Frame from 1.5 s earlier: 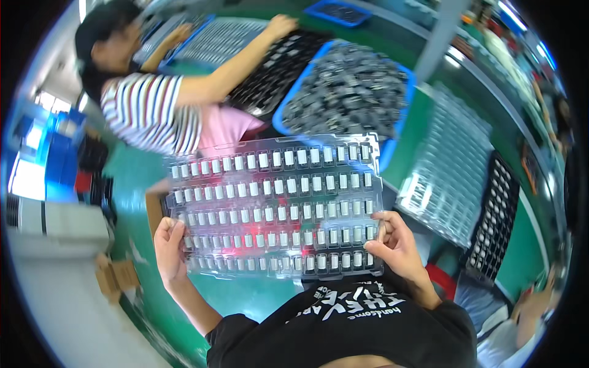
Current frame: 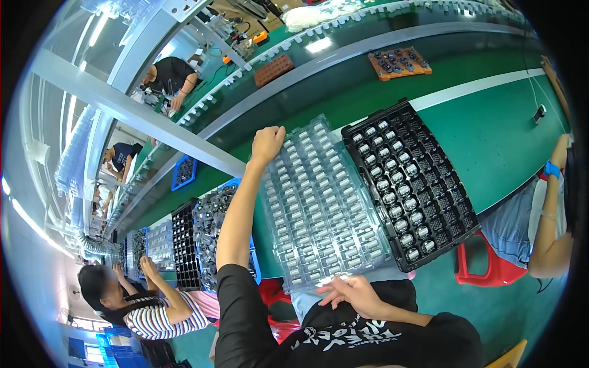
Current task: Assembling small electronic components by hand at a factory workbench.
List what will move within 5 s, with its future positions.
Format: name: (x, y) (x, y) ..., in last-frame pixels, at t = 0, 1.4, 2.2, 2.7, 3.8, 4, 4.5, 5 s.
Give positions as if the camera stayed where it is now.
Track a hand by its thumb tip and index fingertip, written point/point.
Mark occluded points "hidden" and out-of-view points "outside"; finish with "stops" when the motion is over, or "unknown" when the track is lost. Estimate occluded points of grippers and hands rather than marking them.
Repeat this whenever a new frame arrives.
left hand: (283, 128)/(278, 138) (285, 126)/(279, 140) (283, 133)/(273, 138) (304, 133)/(297, 128) (311, 169)/(301, 161) (295, 248)/(292, 234) (213, 270)/(204, 266) (232, 226)/(226, 223)
right hand: (334, 280)/(322, 290) (336, 284)/(328, 283) (330, 290)/(327, 284) (322, 258)/(325, 235) (338, 235)/(333, 209) (329, 245)/(311, 219) (304, 252)/(288, 222) (321, 227)/(309, 206)

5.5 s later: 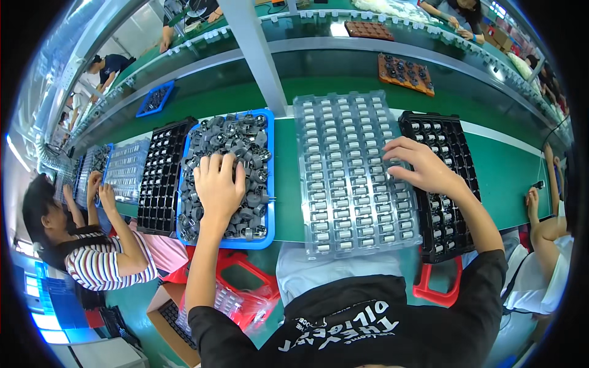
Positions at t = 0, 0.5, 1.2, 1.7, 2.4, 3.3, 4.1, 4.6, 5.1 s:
left hand: (238, 164)/(233, 161) (233, 169)/(229, 162) (207, 328)/(269, 284) outside/(262, 344) outside unknown
right hand: (393, 173)/(390, 160) (386, 162)/(388, 160) (387, 155)/(386, 154) (389, 155)/(386, 152) (388, 154)/(385, 151) (455, 188)/(447, 168) unknown

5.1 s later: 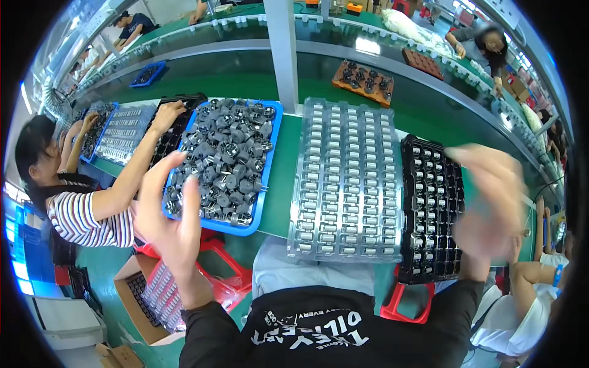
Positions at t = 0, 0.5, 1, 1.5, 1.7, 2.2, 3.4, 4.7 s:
round gray plug base: hidden hidden hidden hidden hidden (317, 177) (317, 182) (322, 213)
small silver capacitor component: hidden hidden hidden hidden hidden hidden (332, 182) (324, 216)
left hand: (187, 181)/(175, 157) (244, 173)/(230, 147) (251, 152)/(248, 143) (216, 128)/(210, 128) (253, 155)/(251, 154) (319, 192)/(310, 183) (315, 191)/(308, 174) (327, 216)/(312, 196)
right hand: (454, 185)/(468, 169) (359, 183)/(354, 176) (337, 156)/(331, 146) (329, 156)/(329, 148) (331, 145)/(334, 141) (337, 146)/(332, 141) (331, 189)/(330, 178) (321, 230)/(323, 209)

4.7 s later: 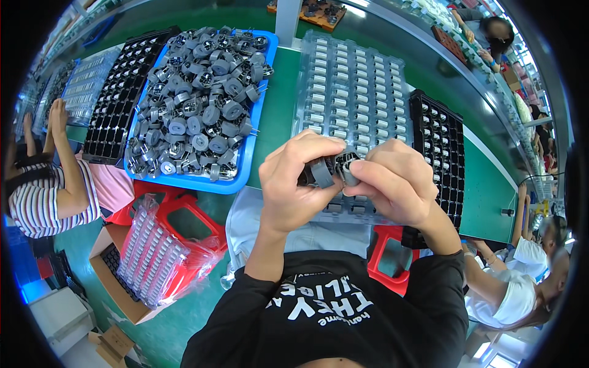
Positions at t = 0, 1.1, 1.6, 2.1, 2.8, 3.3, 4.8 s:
round gray plug base: (346, 167) (352, 175) (342, 154) (432, 146) (445, 182) hidden hidden
round gray plug base: hidden hidden hidden hidden (308, 151) (313, 141) (348, 165)
small silver capacitor component: (352, 172) (355, 180) (402, 160) (433, 147) hidden hidden hidden
left hand: (342, 172)/(335, 145) (351, 178)/(344, 153) (333, 155)/(323, 130) (325, 152)/(325, 151) (278, 127)/(320, 132) (295, 133)/(318, 126) (348, 185)/(346, 145)
right hand: (343, 190)/(356, 163) (345, 196)/(358, 172) (339, 169)/(347, 131) (442, 153)/(443, 149) (448, 193)/(447, 185) (387, 157)/(381, 147) (358, 181)/(368, 154)

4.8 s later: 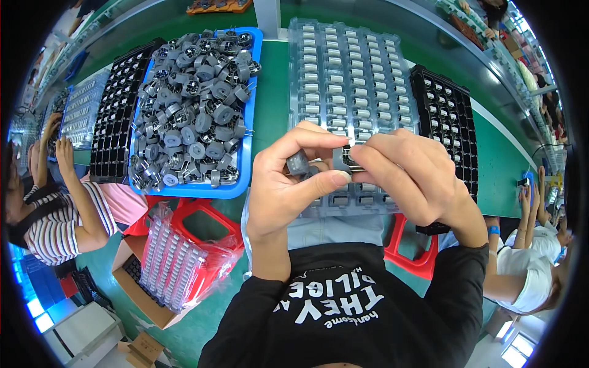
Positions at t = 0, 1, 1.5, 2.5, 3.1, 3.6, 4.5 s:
round gray plug base: (344, 159) (443, 164) (461, 173) hidden hidden hidden hidden
round gray plug base: hidden hidden (294, 136) (331, 159) (336, 141) (348, 193) (364, 208)
round gray plug base: hidden (316, 184) (292, 181) (311, 193) (310, 190) (309, 200) hidden
small silver capacitor component: hidden hidden hidden hidden (381, 153) (356, 188) (368, 206)
left hand: (347, 180)/(340, 137) (316, 143)/(324, 116) (264, 111)/(318, 101) (331, 145)/(341, 118) (329, 137)/(351, 124) (352, 216)/(354, 174) (370, 232)/(371, 200)
right hand: (358, 175)/(363, 145) (456, 172)/(456, 167) (466, 182)/(467, 178) (426, 172)/(416, 164) (391, 157)/(385, 141) (383, 207)/(364, 186) (389, 221)/(372, 203)

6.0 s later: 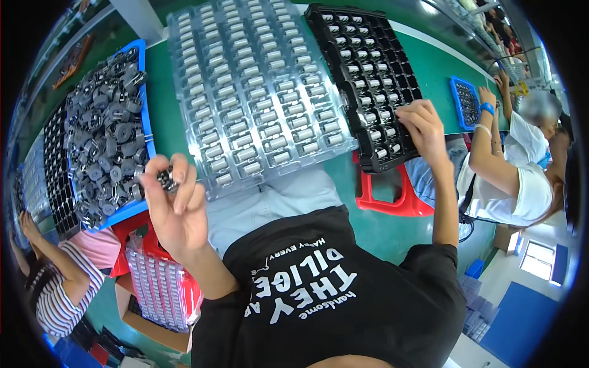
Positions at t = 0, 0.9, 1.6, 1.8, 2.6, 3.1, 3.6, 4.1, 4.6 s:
round gray plug base: (166, 179) (260, 165) (287, 177) (287, 180) (408, 127) (409, 145) hidden hidden hidden
handful of gray plug bases: hidden hidden hidden hidden hidden hidden hidden (123, 193) (93, 198)
left hand: (140, 187)/(162, 149) (246, 180)/(244, 151) (282, 200)/(266, 158) (283, 200)/(271, 162) (118, 182)/(99, 175) (119, 173)/(111, 173) (121, 175)/(114, 171) (124, 174)/(121, 181) (65, 191)/(69, 176)
right hand: (406, 120)/(403, 113) (348, 132)/(342, 126) (314, 182)/(300, 165) (314, 184)/(298, 169) (421, 135)/(420, 128) (423, 152)/(421, 144) (390, 140)/(387, 130) (349, 154)/(343, 140) (353, 140)/(349, 135)

